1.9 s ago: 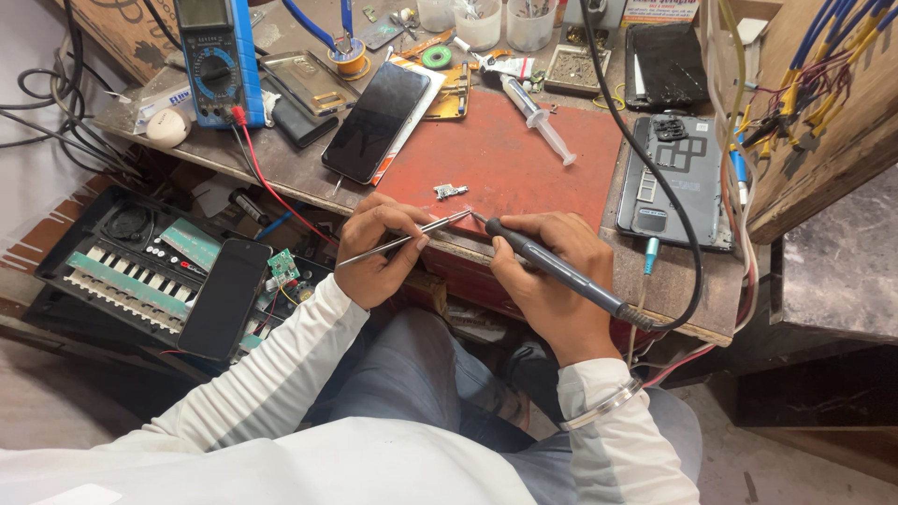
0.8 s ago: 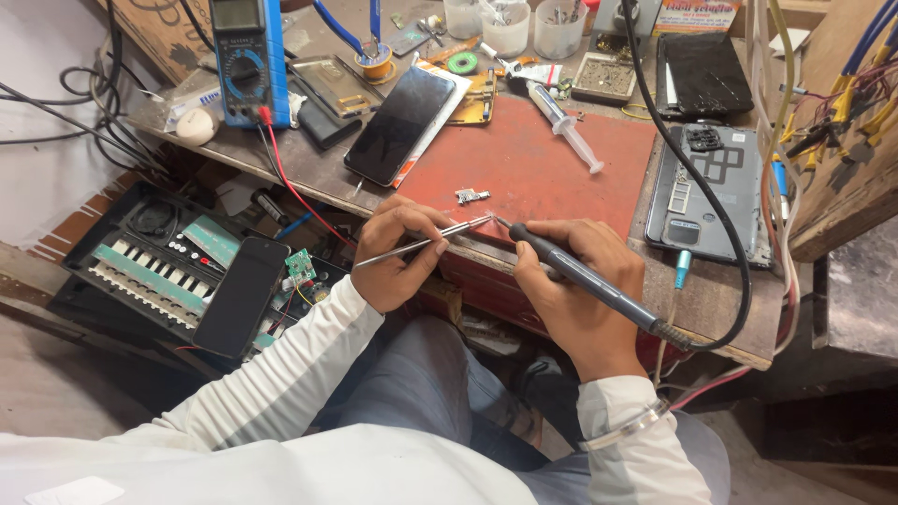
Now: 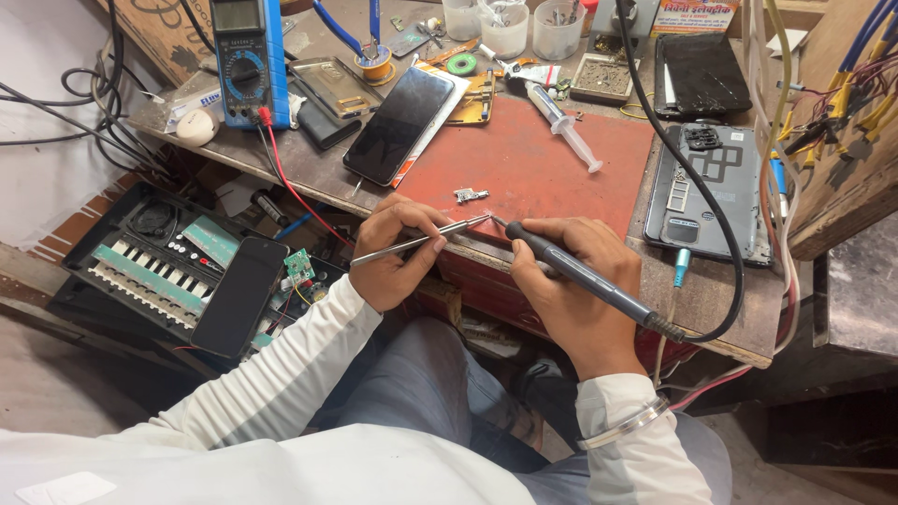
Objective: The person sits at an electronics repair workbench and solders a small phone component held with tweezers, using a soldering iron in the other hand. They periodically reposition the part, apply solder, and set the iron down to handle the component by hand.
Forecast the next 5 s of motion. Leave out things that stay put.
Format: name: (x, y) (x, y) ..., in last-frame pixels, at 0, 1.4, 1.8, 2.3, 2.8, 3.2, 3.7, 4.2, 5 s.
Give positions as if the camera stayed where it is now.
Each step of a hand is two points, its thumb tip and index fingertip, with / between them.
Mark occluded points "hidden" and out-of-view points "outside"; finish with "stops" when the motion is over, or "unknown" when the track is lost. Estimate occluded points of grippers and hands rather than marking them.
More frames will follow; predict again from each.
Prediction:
grey soldering iron: (579, 276) (585, 278) (584, 278) (584, 277) (582, 275) (615, 244) (644, 103) outside (624, 2)
right hand: (521, 246)/(529, 228) (523, 242)/(532, 228) (522, 244)/(531, 229) (521, 243)/(530, 228) (524, 240)/(533, 225) (548, 206)/(569, 201) (604, 92)/(610, 71) outside (571, 48)/(591, 35)

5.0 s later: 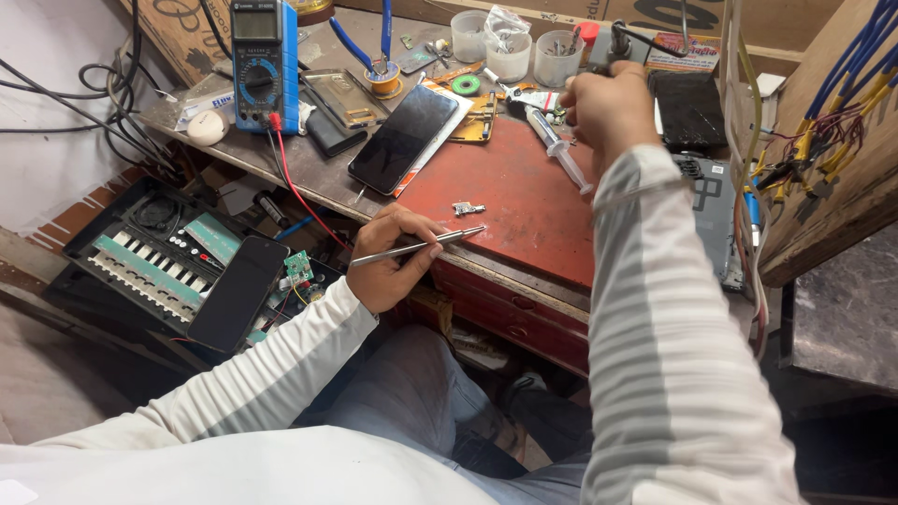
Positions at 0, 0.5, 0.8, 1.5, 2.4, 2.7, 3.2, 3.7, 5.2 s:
metal tweezers: (417, 247) (453, 234) (418, 244) (417, 244) (417, 244) (417, 243) (416, 244) (411, 241) (413, 261)
right hand: (570, 77)/(588, 66) (319, 188)/(304, 200) (5, 310)/outside outside (496, 226)/(497, 219) (489, 231)/(487, 227) (486, 228)/(487, 228) (490, 230)/(488, 231) (440, 275)/(429, 244)

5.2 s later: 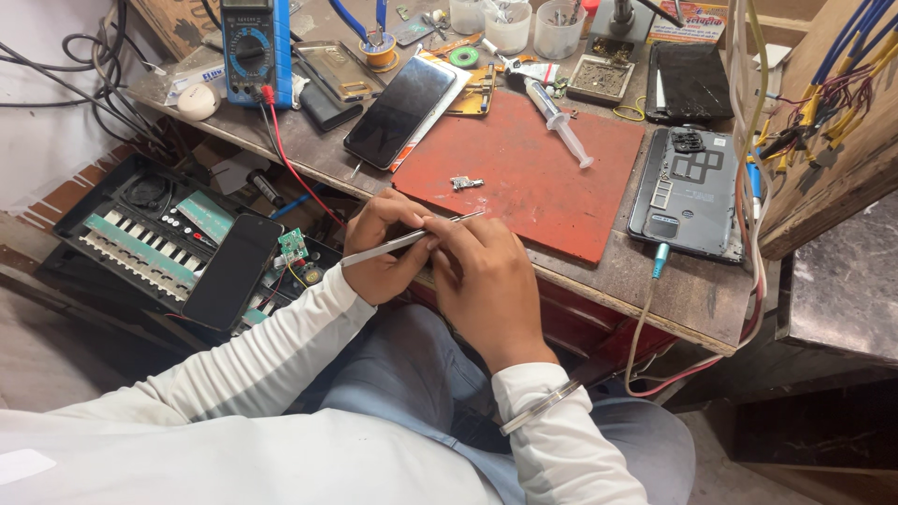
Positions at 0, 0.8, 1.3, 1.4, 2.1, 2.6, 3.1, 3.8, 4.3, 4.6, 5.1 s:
metal tweezers: (411, 237) (427, 225) (549, 227) (548, 225) (531, 239) (522, 241) (518, 238) stops
left hand: (433, 232)/(413, 217) (420, 251)/(393, 217) (443, 185)/(437, 159) (452, 183)/(442, 149) (457, 196)/(440, 152) (456, 195)/(438, 144) (456, 195)/(439, 144) (457, 196)/(445, 152) stops
right hand: (438, 251)/(427, 220) (442, 238)/(452, 226) (517, 201)/(527, 195) (516, 199)/(526, 195) (499, 212)/(503, 199) (489, 214)/(496, 207) (480, 213)/(492, 203) stops

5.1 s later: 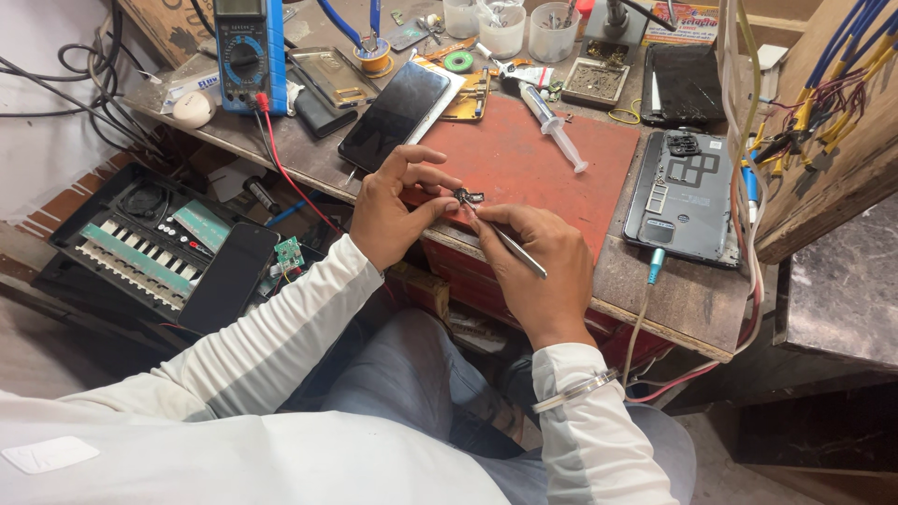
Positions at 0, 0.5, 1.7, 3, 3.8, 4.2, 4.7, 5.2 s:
metal tweezers: (508, 241) (511, 240) (525, 245) (508, 241) (537, 231) (529, 233) stops
right hand: (476, 219)/(483, 213) (479, 217)/(486, 211) (495, 215)/(502, 209) (477, 223)/(484, 215) (497, 215)/(505, 205) (495, 216)/(500, 211) stops

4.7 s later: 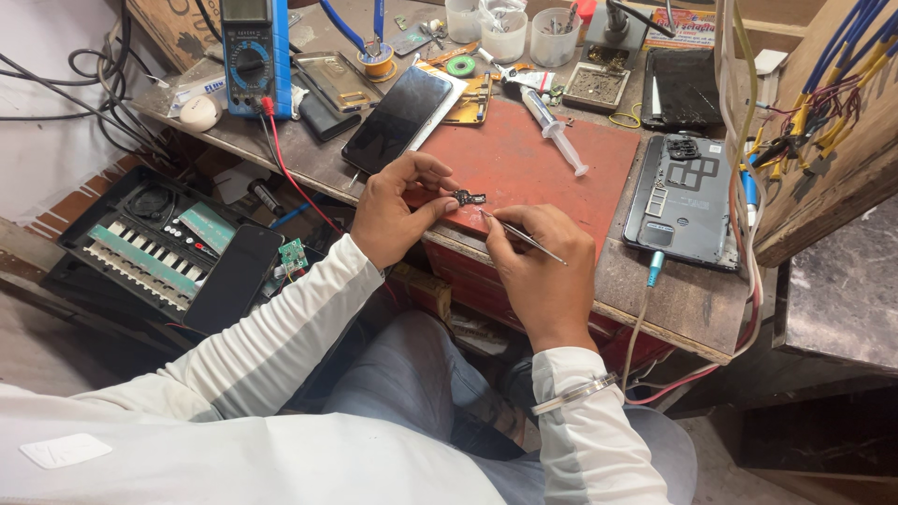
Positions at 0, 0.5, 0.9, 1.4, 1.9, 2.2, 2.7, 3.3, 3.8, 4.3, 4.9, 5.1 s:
metal tweezers: (526, 237) (525, 239) (534, 230) (532, 229) (533, 238) (532, 243) (522, 253) (520, 254) (519, 255) (515, 267) (521, 264) (522, 263)
right hand: (495, 221)/(501, 215) (490, 218)/(499, 214) (498, 215)/(506, 209) (497, 216)/(505, 209) (495, 223)/(502, 219) (494, 227)/(503, 225) (490, 232)/(501, 228) (490, 232)/(500, 226) (489, 235)/(498, 226) (485, 241)/(493, 232) (490, 236)/(499, 226) (490, 235)/(500, 226)

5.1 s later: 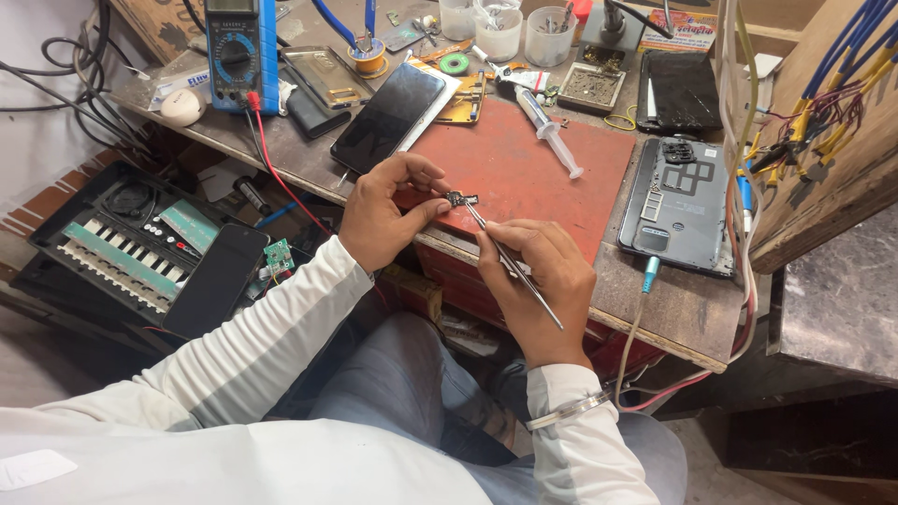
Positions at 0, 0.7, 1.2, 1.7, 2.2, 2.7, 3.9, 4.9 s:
left hand: (442, 205)/(437, 177) (441, 204)/(436, 176) (441, 204)/(435, 171) (442, 203)/(436, 170) (442, 205)/(436, 174) (442, 205)/(437, 174) (446, 206)/(451, 195) (430, 196)/(432, 198)

